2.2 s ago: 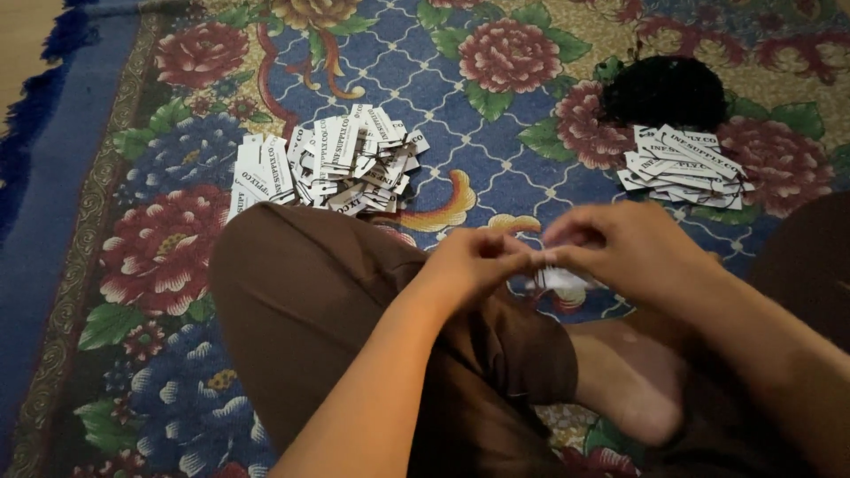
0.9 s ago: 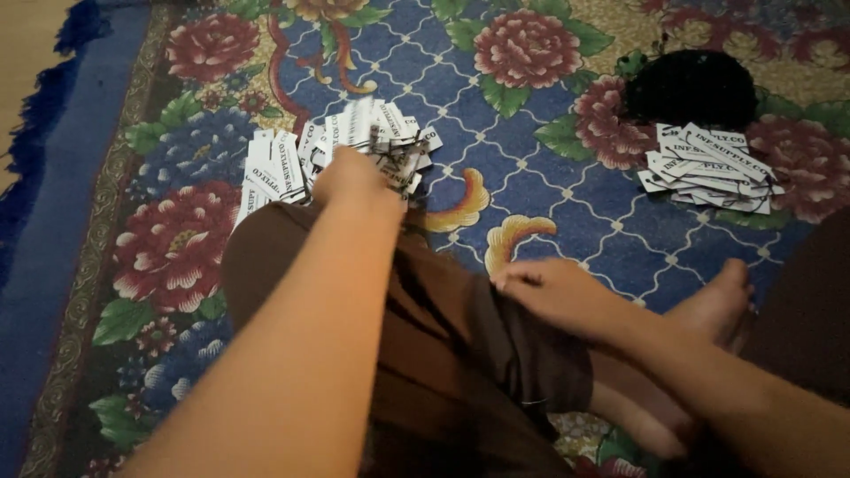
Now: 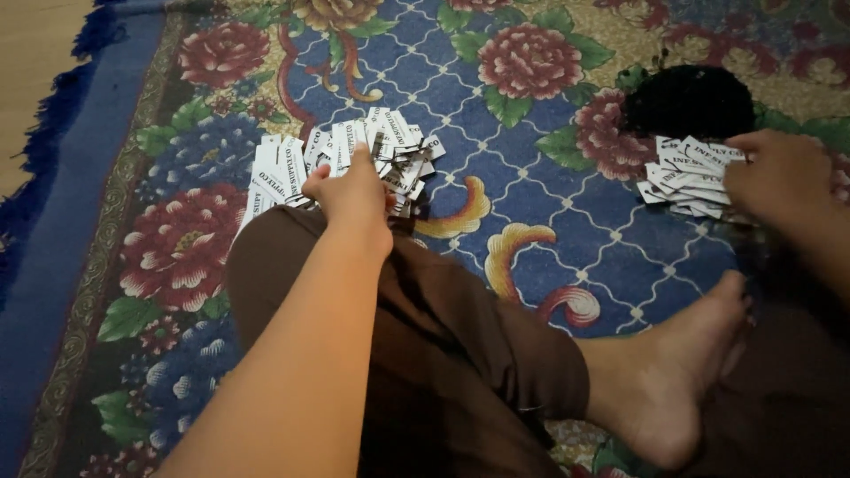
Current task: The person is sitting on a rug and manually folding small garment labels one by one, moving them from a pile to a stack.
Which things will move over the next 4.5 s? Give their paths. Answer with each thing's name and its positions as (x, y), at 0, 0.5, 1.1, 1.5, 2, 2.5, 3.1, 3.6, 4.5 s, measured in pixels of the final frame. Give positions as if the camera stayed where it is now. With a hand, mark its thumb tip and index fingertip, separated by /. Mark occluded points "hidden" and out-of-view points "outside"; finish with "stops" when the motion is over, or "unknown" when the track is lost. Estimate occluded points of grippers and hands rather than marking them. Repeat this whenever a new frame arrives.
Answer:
white garment label with black string: hidden (704, 164) (704, 167) (628, 153) (563, 196) (566, 212) (565, 263) (573, 299) (591, 213)
left hand: (357, 152)/(330, 167) (369, 156)/(339, 163) (372, 159)/(342, 163) (446, 167)/(431, 161) (525, 203)/(529, 209) (534, 223)/(538, 225) (537, 268)/(547, 262) (563, 292)/(542, 292) (557, 231)/(562, 241)
right hand: (736, 176)/(729, 156) (729, 200)/(741, 172) (722, 204)/(739, 176) (645, 199)/(662, 157) (568, 239)/(583, 198) (606, 226)/(595, 215) (589, 250)/(577, 238) (580, 288)/(575, 270) (615, 215)/(615, 208)

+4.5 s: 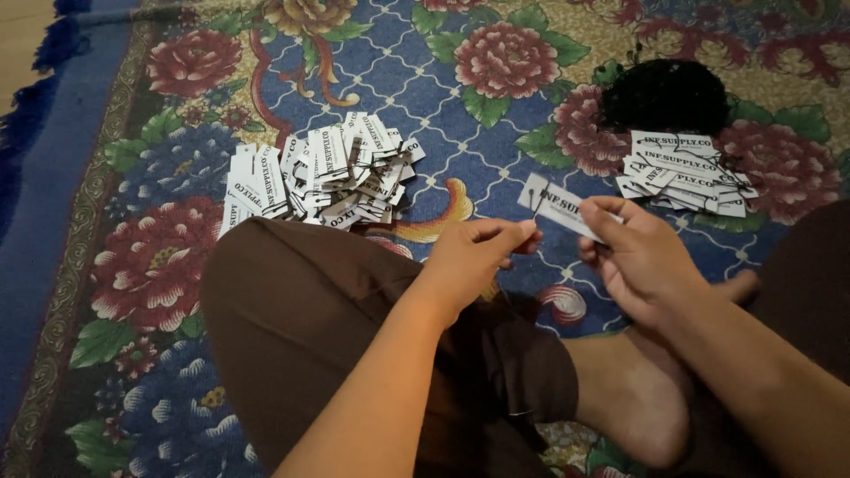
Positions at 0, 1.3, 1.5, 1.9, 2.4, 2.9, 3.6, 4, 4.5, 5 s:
white garment label with black string: (564, 207) (553, 210) (536, 221) (559, 251) (546, 235) (327, 140) (291, 162) (267, 176) stops
white garment label with black string: (675, 159) (675, 159) (675, 159) (675, 159) (675, 159) (675, 159) (655, 166) (633, 142) (555, 223) (546, 212)
left hand: (531, 227)/(537, 236) (521, 234)/(523, 236) (508, 232)/(513, 227) (525, 233)/(526, 242) (512, 236)/(507, 225) (318, 165)/(320, 162) (320, 161)/(304, 154) (406, 168)/(395, 151) (536, 234)/(529, 239) (534, 231)/(536, 231)
right hand: (588, 208)/(588, 201) (579, 203)/(580, 202) (558, 215)/(556, 217) (567, 242)/(565, 232) (558, 234)/(566, 206) (583, 224)/(593, 196) (656, 185)/(658, 155) (630, 165)/(644, 132) (545, 242)/(545, 203) (566, 219)/(561, 209)

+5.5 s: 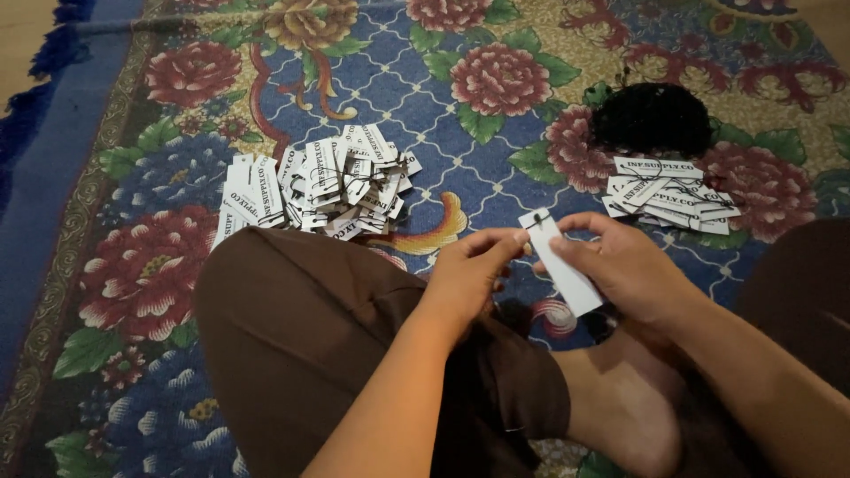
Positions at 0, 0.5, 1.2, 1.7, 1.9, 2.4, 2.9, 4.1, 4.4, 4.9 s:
white garment label with black string: (560, 262) (544, 245) (567, 267) (563, 296) (549, 248) (567, 255) (570, 306) (449, 177) (326, 152) (323, 161)
left hand: (522, 239)/(521, 241) (521, 239)/(520, 243) (528, 260)/(537, 261) (531, 277)/(523, 293) (528, 252)/(534, 265) (531, 258)/(539, 257) (547, 285)/(543, 290) (442, 210)/(430, 195) (325, 175)/(310, 164) (312, 181)/(296, 179)
right hand: (556, 242)/(553, 231) (545, 252)/(533, 249) (566, 254)/(541, 241) (565, 295)/(554, 285) (558, 251)/(555, 239) (573, 246)/(553, 241) (574, 303)/(571, 298) (577, 238)/(576, 222) (577, 243)/(574, 230) (600, 235)/(592, 222)

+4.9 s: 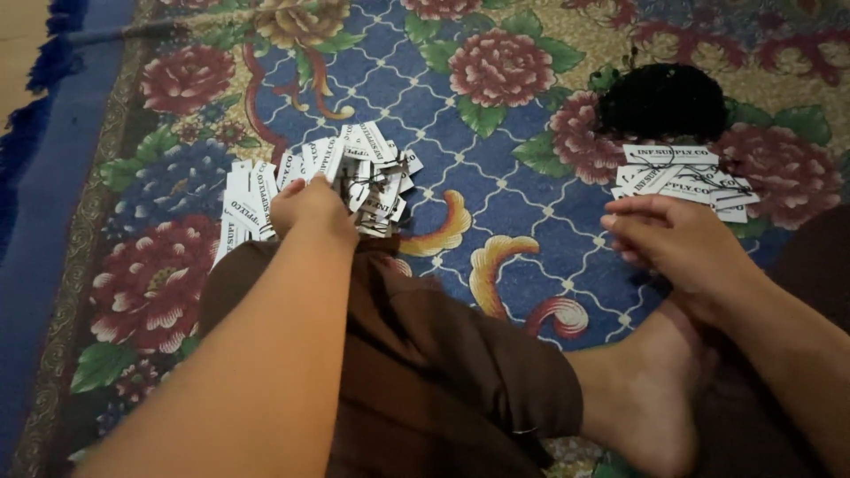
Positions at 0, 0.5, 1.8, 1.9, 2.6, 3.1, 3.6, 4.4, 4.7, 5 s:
white garment label with black string: (656, 181) (644, 181) (546, 242) (543, 247) (564, 276) (568, 287) (549, 301) (575, 263) (564, 299) (581, 251)
left hand: (316, 181)/(299, 180) (354, 183)/(316, 164) (522, 228)/(515, 220) (527, 235)/(517, 223) (526, 258)/(537, 254) (523, 263)/(534, 255) (536, 272)/(535, 254) (517, 247)/(520, 233) (525, 255)/(529, 234) (517, 240)/(519, 216)
right hand: (615, 227)/(606, 214) (667, 200)/(636, 174) (538, 213)/(545, 208) (532, 219)/(538, 212) (557, 256)/(541, 259) (556, 277)/(550, 275) (549, 287)/(559, 276) (568, 238)/(553, 228) (554, 285)/(553, 281) (573, 228)/(585, 222)

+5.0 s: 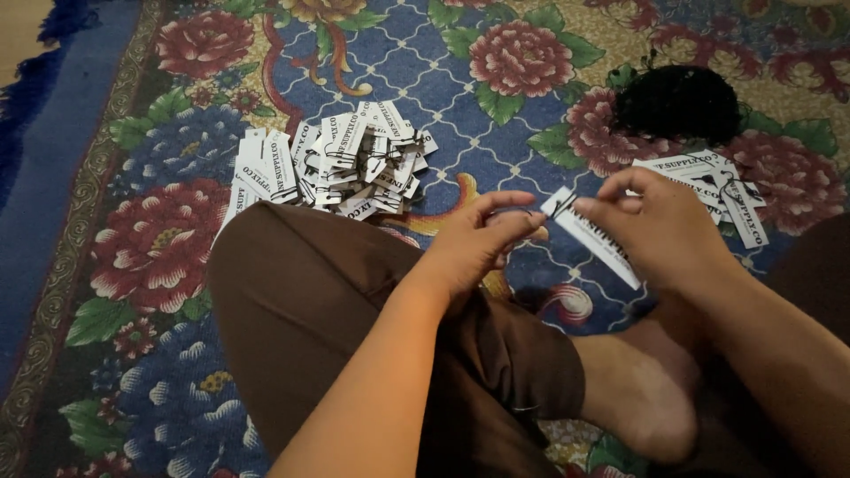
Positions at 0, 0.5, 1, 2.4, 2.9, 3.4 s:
white garment label with black string: (591, 238) (591, 262) (601, 318) (279, 137) (276, 139) hidden
white garment label with black string: (678, 182) (678, 182) (678, 182) (678, 182) (656, 176) (649, 157)
left hand: (530, 222)/(531, 201) (533, 230)/(542, 228) (549, 297)/(553, 294) (302, 164)/(302, 166) (310, 156)/(309, 148) (342, 149)/(335, 135)
right hand: (584, 215)/(596, 211) (573, 243)/(558, 244) (584, 306)/(574, 311) (673, 218)/(678, 195) (664, 201)/(662, 174) (646, 186)/(656, 153)

